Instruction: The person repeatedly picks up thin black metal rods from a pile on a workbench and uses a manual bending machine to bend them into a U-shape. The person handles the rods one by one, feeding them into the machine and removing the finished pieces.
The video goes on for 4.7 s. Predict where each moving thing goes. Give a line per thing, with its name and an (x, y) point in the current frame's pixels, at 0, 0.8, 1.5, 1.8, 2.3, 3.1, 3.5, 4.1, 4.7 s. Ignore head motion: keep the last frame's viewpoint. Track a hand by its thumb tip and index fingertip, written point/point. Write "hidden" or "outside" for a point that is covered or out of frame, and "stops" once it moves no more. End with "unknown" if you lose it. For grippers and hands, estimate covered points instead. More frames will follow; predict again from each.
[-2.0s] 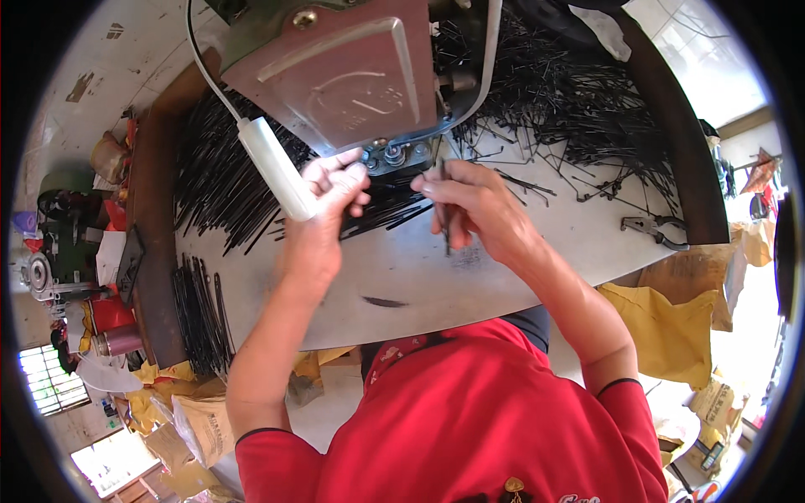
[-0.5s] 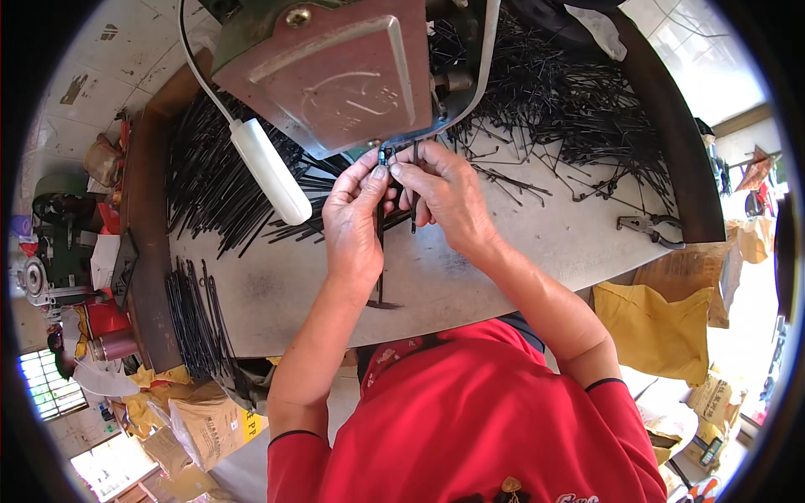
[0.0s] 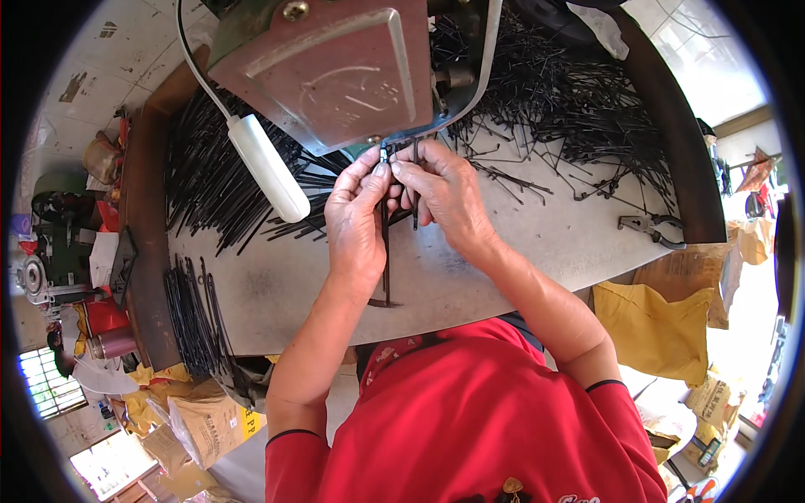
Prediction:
long black metal rod: (385, 233) (394, 246) (364, 190) (345, 162) (348, 164) (353, 150) (316, 232) (381, 233) (376, 234)
short black metal rod: (415, 186) (404, 182) (436, 151) (434, 143) (438, 143) (431, 137) (302, 204) (366, 194) (369, 194)
thin black metal wire: hidden hidden hidden hidden hidden hidden (609, 193) (436, 201) (439, 244)
left hand: (382, 169)/(379, 153) (388, 207)/(385, 196) (350, 194)/(350, 186) (344, 163)/(334, 158) (346, 165)/(339, 165) (324, 158)/(316, 151) (282, 173)/(291, 167) (378, 168)/(375, 166) (381, 164)/(381, 154)
right hand: (401, 165)/(399, 172) (398, 176)/(397, 178) (442, 142)/(431, 152) (460, 131)/(440, 137) (463, 135)/(444, 139) (452, 121)/(442, 131) (585, 200)/(580, 193) (441, 197)/(441, 191) (403, 158)/(398, 167)

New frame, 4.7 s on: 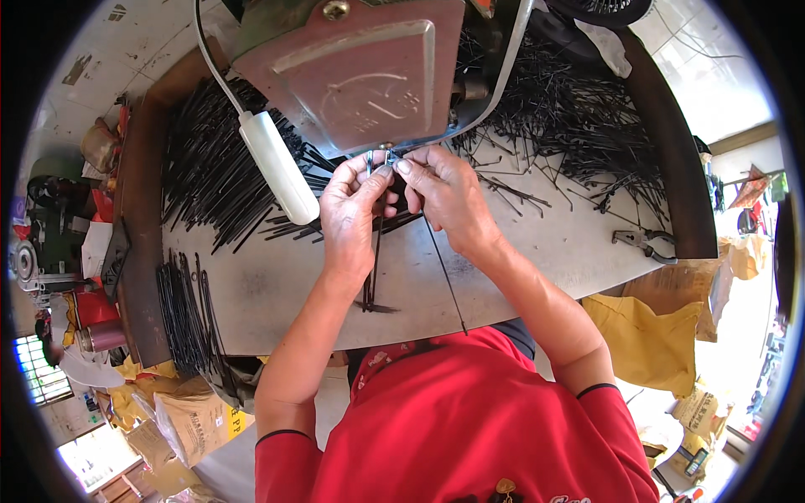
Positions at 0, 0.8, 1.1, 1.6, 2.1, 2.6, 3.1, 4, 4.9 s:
long black metal rod: (376, 239) (379, 240) (382, 240) (383, 241) (389, 241) (408, 248) (410, 236) (415, 233) (417, 233)
thin black metal wire: (438, 251) (442, 243) (441, 248) (441, 246) (441, 248) (452, 255) (454, 235) stops
left hand: (385, 170)/(385, 159) (386, 168)/(384, 159) (387, 169)/(384, 158) (386, 168)/(383, 158) (391, 177)/(387, 178) (401, 181)/(387, 188) (397, 170)/(384, 174) stops
right hand: (407, 165)/(401, 174) (407, 162)/(397, 168) (409, 162)/(402, 169) (407, 163)/(397, 168) (409, 177)/(405, 187) (421, 189)/(409, 192) (418, 169)/(405, 176) stops

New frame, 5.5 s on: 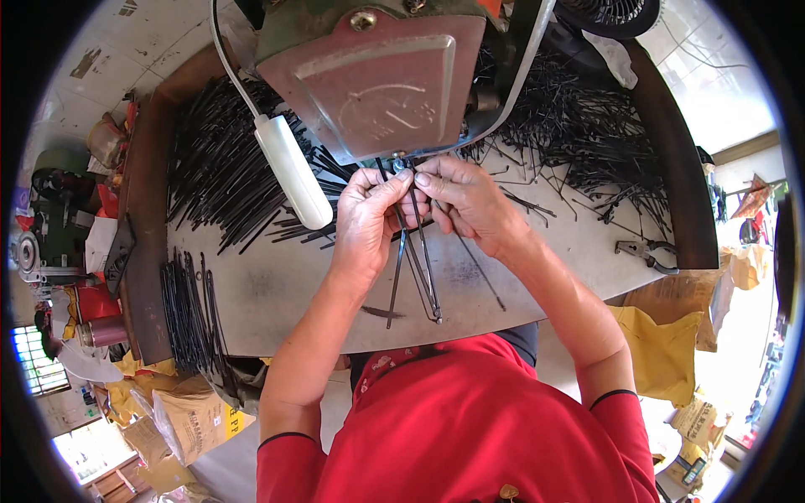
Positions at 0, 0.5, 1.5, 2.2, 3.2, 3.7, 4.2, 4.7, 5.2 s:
long black metal rod: (418, 245) (420, 240) (417, 242) (408, 246) (415, 243) (420, 242) (410, 247) (385, 270) (235, 303)
short black metal rod: (392, 199) (393, 199) (393, 201) (389, 200) (390, 200) (394, 202) (388, 199) (368, 212) hidden
thin black metal wire: (463, 243) (457, 245) (451, 250) (459, 246) (455, 247) (453, 247) (458, 250) (426, 280) hidden
left hand: (405, 175)/(393, 182) (404, 176)/(392, 184) (402, 181)/(392, 186) (404, 185)/(393, 187) (408, 185)/(393, 192) (410, 184)/(395, 192) (407, 180)/(387, 186) (383, 199)/(372, 195) (312, 258)/(307, 242)
right hand: (423, 176)/(413, 187) (425, 180)/(413, 187) (425, 188)/(410, 185) (429, 183)/(412, 178) (427, 189)/(410, 184) (429, 189)/(411, 185) (424, 186)/(408, 196) (404, 211)/(387, 208) (528, 207)/(532, 202)

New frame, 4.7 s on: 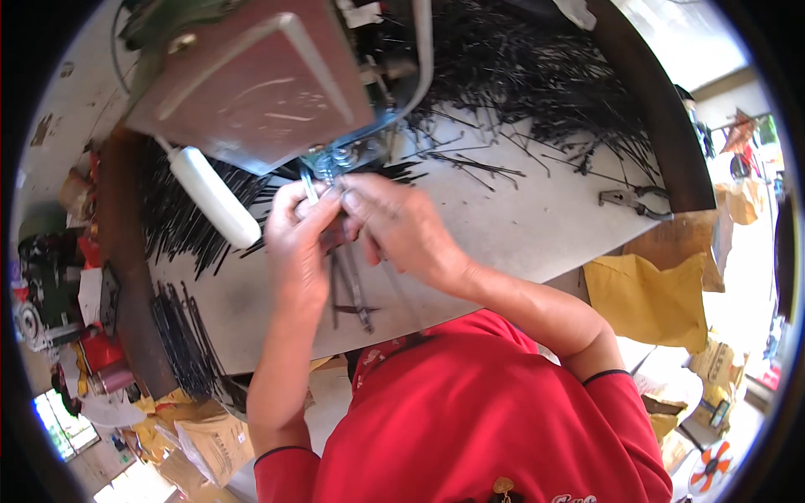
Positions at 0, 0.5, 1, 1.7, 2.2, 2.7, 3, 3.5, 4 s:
long black metal rod: (348, 267) (218, 325) stops
short black metal rod: hidden (362, 226) (380, 212) (332, 192) (337, 189) (334, 189) (333, 190) (334, 188) (350, 155)
short hooked black wire: hidden (471, 174) (489, 175) (438, 187) (374, 165) (373, 165) (373, 164) (372, 163) (368, 161)
left hand: (329, 194)/(320, 192) (276, 267)/(268, 253) (385, 207)/(385, 203) (331, 181)/(333, 162) (337, 175)/(337, 155) stops
right hand: (351, 203)/(337, 202) (494, 172)/(498, 166) (510, 175)/(509, 168) (438, 197)/(438, 193) (386, 180)/(381, 167) stops

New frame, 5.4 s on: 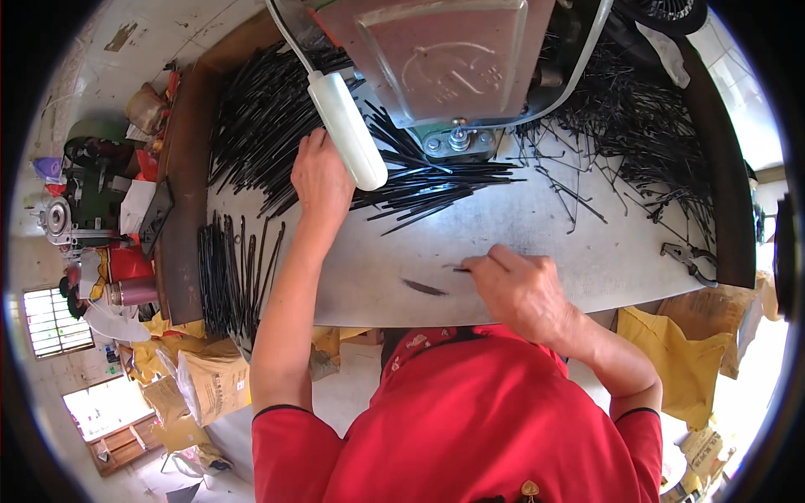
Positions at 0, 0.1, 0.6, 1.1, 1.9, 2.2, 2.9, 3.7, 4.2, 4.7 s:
short black metal rod: (484, 269) (496, 258) (479, 181) (478, 178) (474, 179) (475, 178) (486, 177) (476, 166) (503, 142) (505, 141)
long black metal rod: hidden hidden (421, 215) (430, 215) (439, 217) (438, 217) (420, 224) (449, 210) (408, 149) (412, 148)
left hand: (347, 148)/(344, 141) (341, 145)/(339, 137) (436, 151)/(435, 137) (442, 152)/(443, 137) (445, 154)/(445, 137) (446, 153)/(446, 137) (445, 149)/(437, 142) (453, 218)/(447, 191) (407, 151)/(392, 145) (408, 149)/(400, 147)
right hand: (486, 278)/(469, 247) (488, 260)/(485, 243) (477, 164)/(463, 165) (473, 162)/(462, 161) (469, 166)/(463, 160) (471, 165)/(462, 158) (474, 157)/(472, 170) (464, 180)/(466, 179) (520, 136)/(503, 137) (521, 137)/(508, 137)

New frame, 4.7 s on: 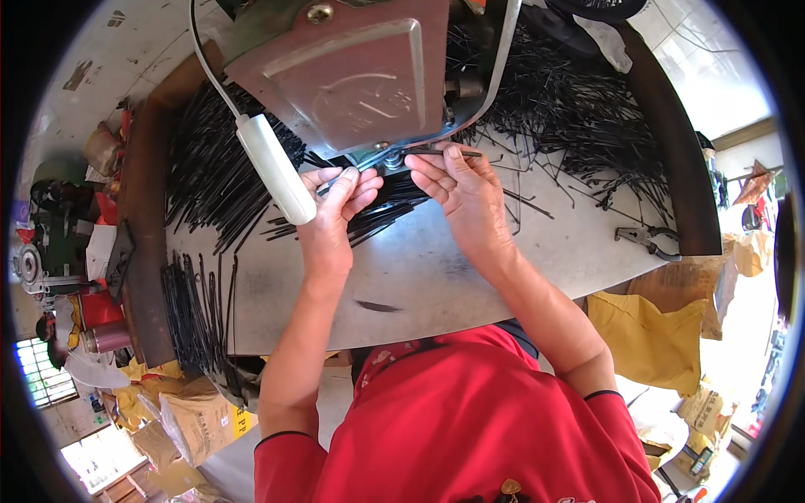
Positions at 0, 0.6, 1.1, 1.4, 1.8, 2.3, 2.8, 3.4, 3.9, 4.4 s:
short black metal rod: (443, 152) (443, 148) (444, 148) (436, 147) (431, 149) (307, 210) (360, 192) (373, 198) stops
long black metal rod: (352, 170) (351, 167) (350, 167) (349, 163) (358, 153) (320, 243) (372, 245) (375, 236) stops
thin black metal wire: hidden hidden hidden hidden hidden (613, 201) (557, 195) (437, 244) stops
left hand: (348, 172)/(341, 170) (347, 171)/(340, 169) (347, 171)/(336, 169) (346, 165)/(339, 163) (326, 161)/(323, 155) (290, 167)/(304, 160) (357, 175)/(361, 175) (387, 165)/(386, 159) stops
right hand: (458, 146)/(446, 148) (458, 142)/(445, 144) (458, 142)/(445, 143) (459, 132)/(441, 142) (455, 124)/(434, 135) (623, 203)/(621, 191) (563, 198)/(562, 188) (411, 168)/(406, 173) (405, 168)/(403, 171) (403, 165)/(399, 169)

